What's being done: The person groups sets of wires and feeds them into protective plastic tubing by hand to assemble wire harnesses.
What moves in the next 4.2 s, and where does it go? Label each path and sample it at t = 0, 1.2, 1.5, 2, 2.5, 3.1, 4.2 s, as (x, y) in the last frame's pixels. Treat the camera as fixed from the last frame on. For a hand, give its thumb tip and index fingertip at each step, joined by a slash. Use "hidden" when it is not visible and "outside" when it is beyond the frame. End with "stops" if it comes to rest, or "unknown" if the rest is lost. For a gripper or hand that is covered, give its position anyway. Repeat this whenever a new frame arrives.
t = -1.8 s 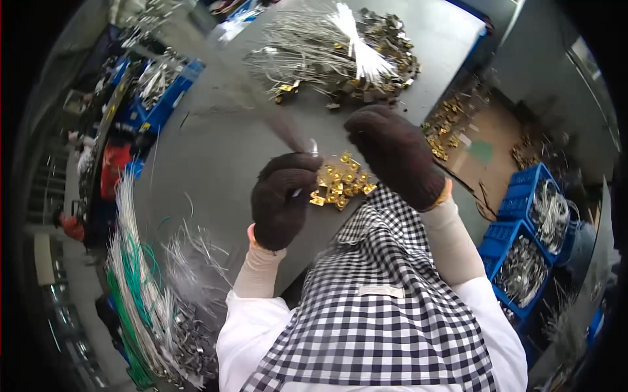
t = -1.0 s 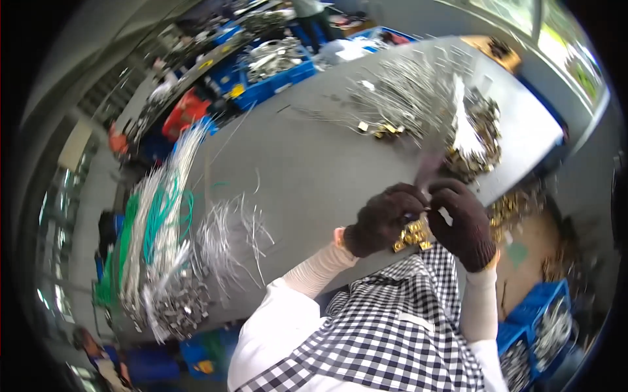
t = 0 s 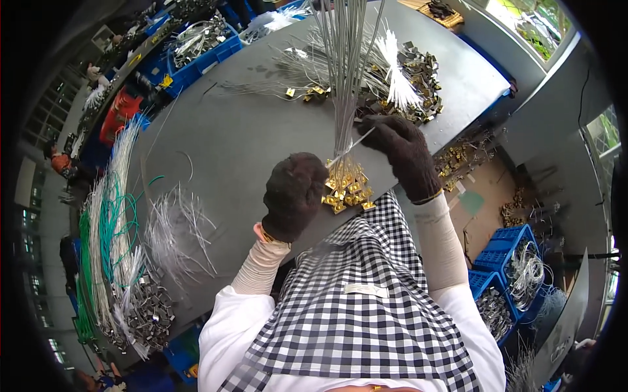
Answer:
bundle of silver wires with brass clips: (343, 127) (317, 129) (314, 138) (317, 133) (321, 135) (317, 131) (336, 125)
short white tie strip: (345, 150) (336, 143) (335, 150) (329, 154) (330, 158) (312, 196) hidden
left hand: (319, 171)/(320, 164) (345, 173)/(346, 159) (334, 167)/(333, 154) (318, 165)/(323, 156) (324, 177)/(325, 164) (327, 182)/(328, 177) (334, 182)/(308, 137)
right hand: (369, 139)/(367, 121) (357, 116)/(349, 121) (363, 161)/(358, 143) (353, 157)/(353, 146) (338, 167)/(336, 158) (345, 171)/(327, 149) (335, 141)/(346, 86)

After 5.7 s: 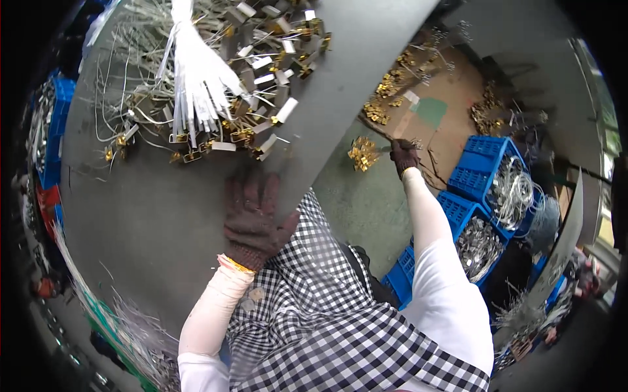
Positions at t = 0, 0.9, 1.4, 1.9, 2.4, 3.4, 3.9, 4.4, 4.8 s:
translucent plastic tie strip: hidden hidden hidden (156, 304) (140, 298) (87, 246) (63, 212) (149, 305) (146, 275)
loose pile of wires with brass clips: (201, 78) (201, 78) (201, 78) (201, 78) (201, 78) (167, 74) (103, 183) (147, 140) (147, 140)
tied bunch of white plastic tubes: (188, 44) (188, 44) (188, 44) (188, 44) (188, 44) (188, 44) (115, 169) (122, 10) (154, 71)
left hand: (295, 215)/(276, 172) (299, 225)/(274, 197) (157, 309)/(162, 309) (164, 308)/(163, 309) (142, 298)/(144, 287) (150, 89)/(149, 89) (77, 223)/(78, 213) (149, 306)/(150, 300) (184, 297)/(178, 278)
right hand: (392, 141)/(393, 143) (357, 186)/(358, 170) (263, 254)/(256, 230) (230, 288)/(220, 274) (170, 294)/(157, 280) (217, 83)/(242, 42) (134, 183)/(128, 122) (159, 49)/(145, 19) (200, 296)/(172, 281)

